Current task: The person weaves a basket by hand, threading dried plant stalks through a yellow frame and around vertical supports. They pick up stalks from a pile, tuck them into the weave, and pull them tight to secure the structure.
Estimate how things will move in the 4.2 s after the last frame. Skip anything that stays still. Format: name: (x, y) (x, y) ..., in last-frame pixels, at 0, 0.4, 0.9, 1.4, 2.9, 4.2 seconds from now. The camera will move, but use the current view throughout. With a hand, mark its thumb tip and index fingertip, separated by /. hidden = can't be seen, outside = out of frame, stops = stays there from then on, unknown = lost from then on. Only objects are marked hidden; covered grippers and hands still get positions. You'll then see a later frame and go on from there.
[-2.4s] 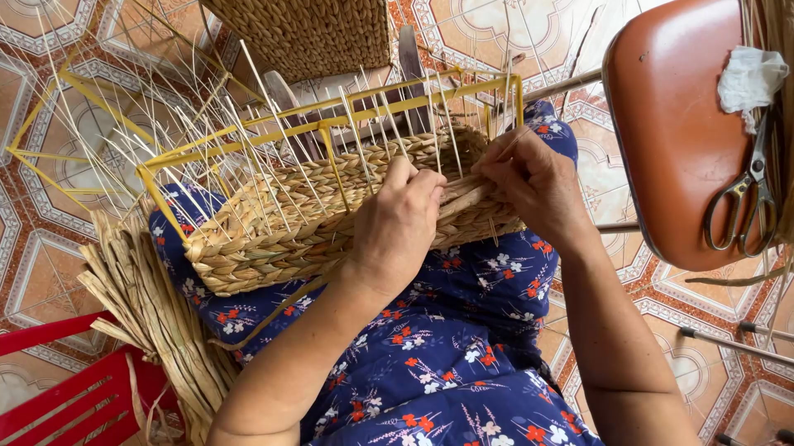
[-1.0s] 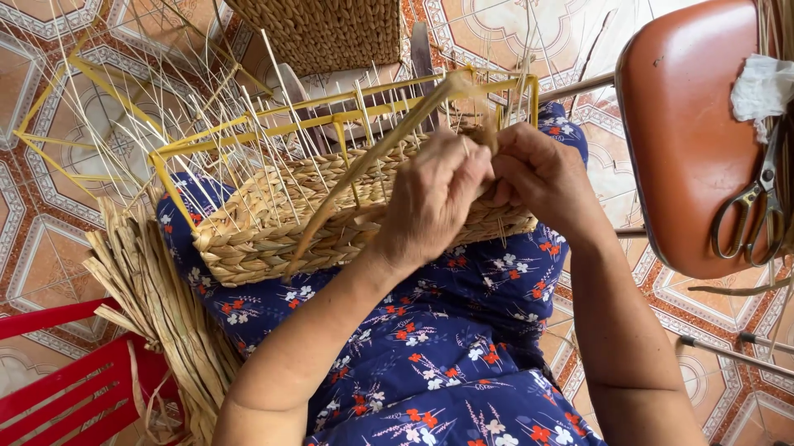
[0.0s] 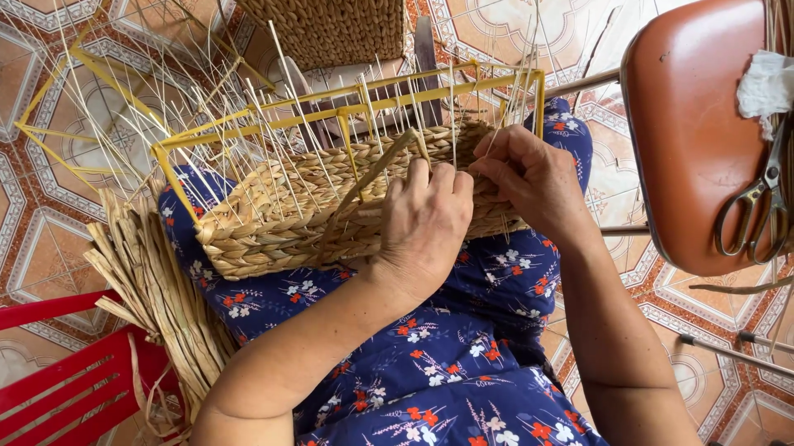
woven basket with yellow frame: (354, 188) (352, 188) (352, 191) (355, 186) (390, 178) (366, 188)
thin brownish dried stalk: (366, 183) (323, 242) hidden hidden (437, 265) (412, 276)
left hand: (447, 199)/(448, 191) (457, 190)/(453, 187) (439, 181)/(441, 172) (464, 166)/(466, 162) (137, 292)/(134, 290) (26, 418)/outside
right hand: (479, 164)/(487, 161) (479, 163)/(485, 160) (462, 186)/(458, 171) (486, 168)/(482, 161) (534, 152)/(528, 152) (528, 159)/(520, 147)

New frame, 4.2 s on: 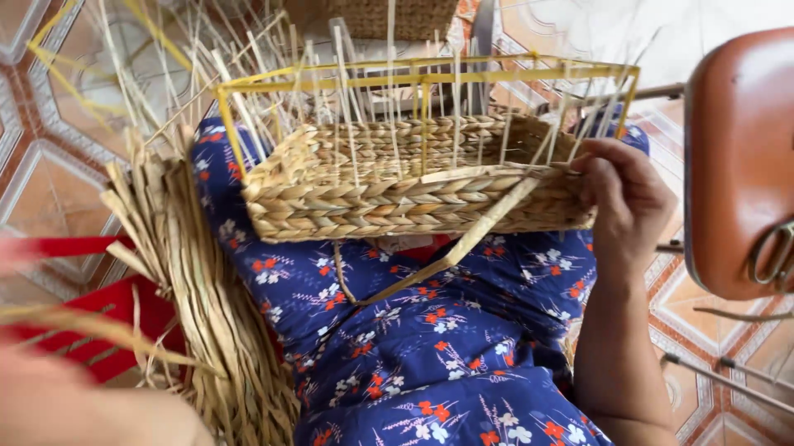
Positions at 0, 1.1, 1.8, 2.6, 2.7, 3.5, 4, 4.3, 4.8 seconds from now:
thin brownish dried stalk: (453, 258) (376, 244) (368, 271) (422, 145) (350, 190) (291, 149) (292, 150) (297, 151) (313, 160)
long pale dried stalk: (99, 328) (455, 273) (457, 189) (482, 196) (484, 197) (450, 241) (457, 209) (461, 187) (385, 206)
left hand: (169, 317)/(146, 284) (529, 188)/(518, 184) (458, 208)/(456, 190) (514, 131)/(513, 121) (493, 119)/(498, 117) (468, 209)/(445, 163) (461, 191)/(459, 175) (458, 204)/(450, 183) (479, 186)/(478, 172)
right hand: (600, 159)/(595, 145) (552, 194)/(560, 190) (516, 199)/(517, 166) (528, 164)/(527, 155) (524, 163)/(523, 155) (511, 164)/(516, 159) (496, 189)/(492, 158) (490, 195)/(487, 166) (499, 172)/(504, 156)

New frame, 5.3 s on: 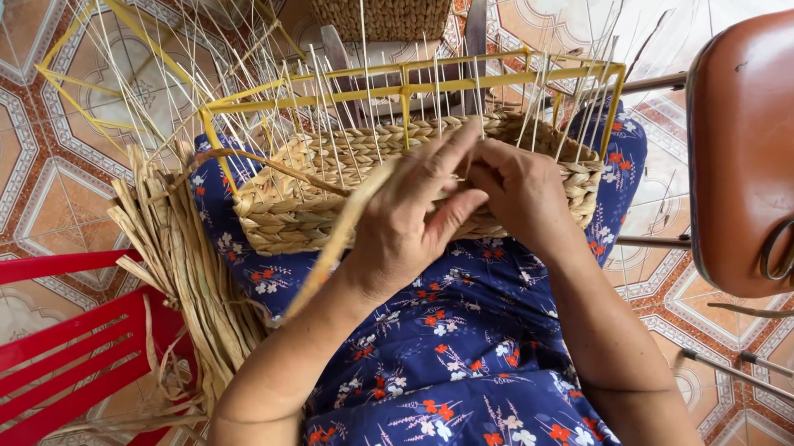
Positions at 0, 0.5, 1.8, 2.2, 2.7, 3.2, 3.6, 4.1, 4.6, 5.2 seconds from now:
thin brownish dried stalk: (292, 171) (263, 183) (219, 225) hidden hidden hidden hidden hidden hidden hidden
long pale dried stalk: (347, 223) (400, 193) (451, 189) (384, 253) (260, 119) (378, 144) (295, 210) (283, 217) (326, 175) (356, 177)
left hand: (487, 197)/(474, 128) (369, 206)/(360, 209) (425, 211)/(428, 202) (326, 327)/(321, 318) (444, 243)/(421, 228) (449, 173)/(457, 166) (368, 197)/(363, 186) (403, 200)/(405, 189) (435, 223)/(427, 199) (416, 143)/(407, 120)
right hand: (466, 173)/(467, 162) (473, 164)/(477, 162) (474, 188)/(460, 157) (469, 195)/(452, 163) (451, 179)/(452, 168) (463, 166)/(459, 156) (453, 174)/(449, 166) (440, 188)/(432, 165) (437, 169)/(447, 146) (430, 169)/(434, 162)

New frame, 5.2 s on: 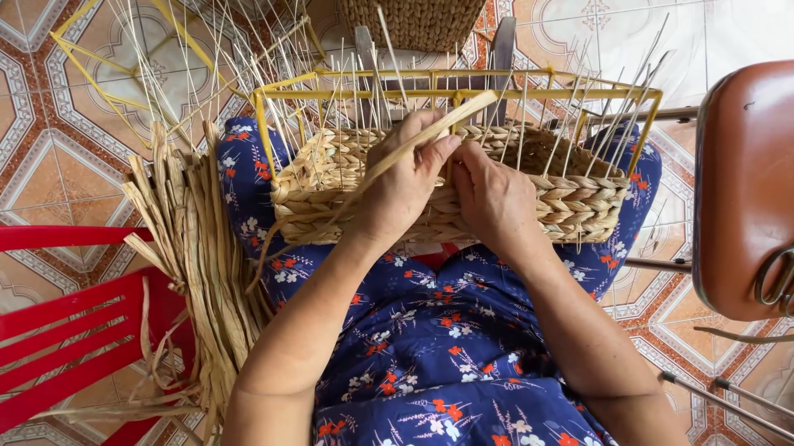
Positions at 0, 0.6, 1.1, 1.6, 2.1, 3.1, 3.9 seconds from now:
long pale dried stalk: (385, 167) (379, 205) (340, 191) (331, 192) (307, 189) (255, 200) (264, 211)
left hand: (449, 139)/(442, 116) (364, 205)/(367, 199) (237, 166)/(263, 163) (217, 194)/(227, 176) (172, 214)/(134, 192) (380, 218)/(370, 217) (445, 210)/(456, 183)
right hand: (455, 168)/(460, 161) (592, 171)/(586, 168) (638, 176)/(628, 174) (630, 171)/(624, 171) (625, 172)/(619, 171) (433, 205)/(421, 172) (435, 192)/(430, 168)

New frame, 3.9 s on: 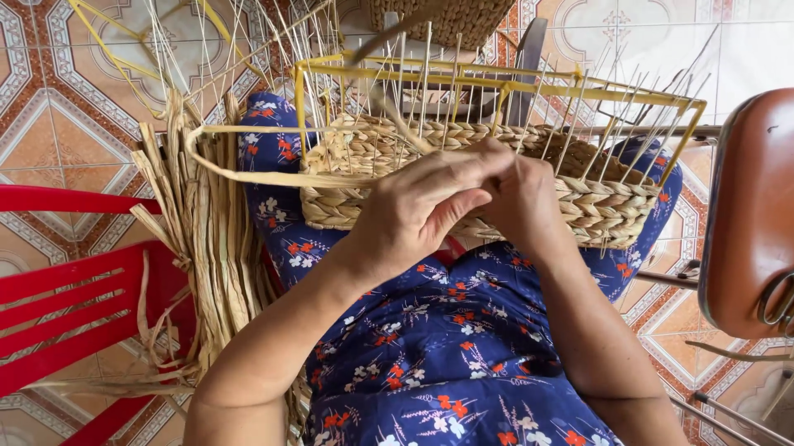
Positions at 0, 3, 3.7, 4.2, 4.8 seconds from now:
long pale dried stalk: (285, 180) (343, 206) (266, 229) (268, 242) (273, 247)
broad tan dried stalk: hidden (228, 103) (291, 207) (293, 203) (297, 202)
left hand: (487, 199)/(502, 171) (141, 147)/(111, 129) (467, 188)/(468, 173) (467, 193)/(458, 185) (447, 198)/(454, 185)
right hand: (465, 179)/(464, 154) (483, 164)/(479, 127) (490, 214)/(503, 210) (483, 208)/(492, 199) (480, 155)/(490, 155)

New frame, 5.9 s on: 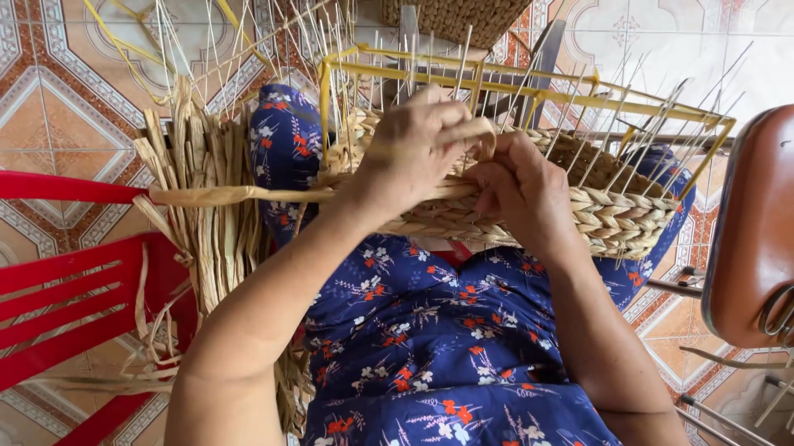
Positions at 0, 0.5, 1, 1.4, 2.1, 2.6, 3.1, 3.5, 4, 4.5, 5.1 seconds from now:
woven basket with yellow frame: (511, 161) (513, 160) (516, 161) (515, 164) (516, 160) (517, 161) (521, 162) (528, 164) (523, 167) (533, 164) (523, 163)
broad tan dried stalk: (292, 195) (274, 242) (282, 202) (283, 126) (265, 103) (379, 169) (282, 165) (254, 128) (291, 168) (277, 170) (252, 171)
left hand: (484, 131)/(482, 129) (406, 169)/(403, 142) (398, 187)/(420, 157) (455, 203)/(436, 166) (447, 169)/(457, 153) (370, 174)/(350, 166) (390, 203)/(378, 199) (443, 233)/(392, 210) (412, 165)/(400, 179) (402, 132)/(441, 136) (371, 185)/(357, 172)
right hand: (484, 162)/(485, 156) (465, 170)/(455, 160) (508, 145)/(506, 133) (444, 185)/(449, 171) (451, 169)/(439, 152) (451, 162)/(462, 156) (441, 199)/(439, 154) (440, 168)/(444, 159) (444, 169)/(449, 154) (439, 153)/(444, 154) (425, 162)/(430, 153)

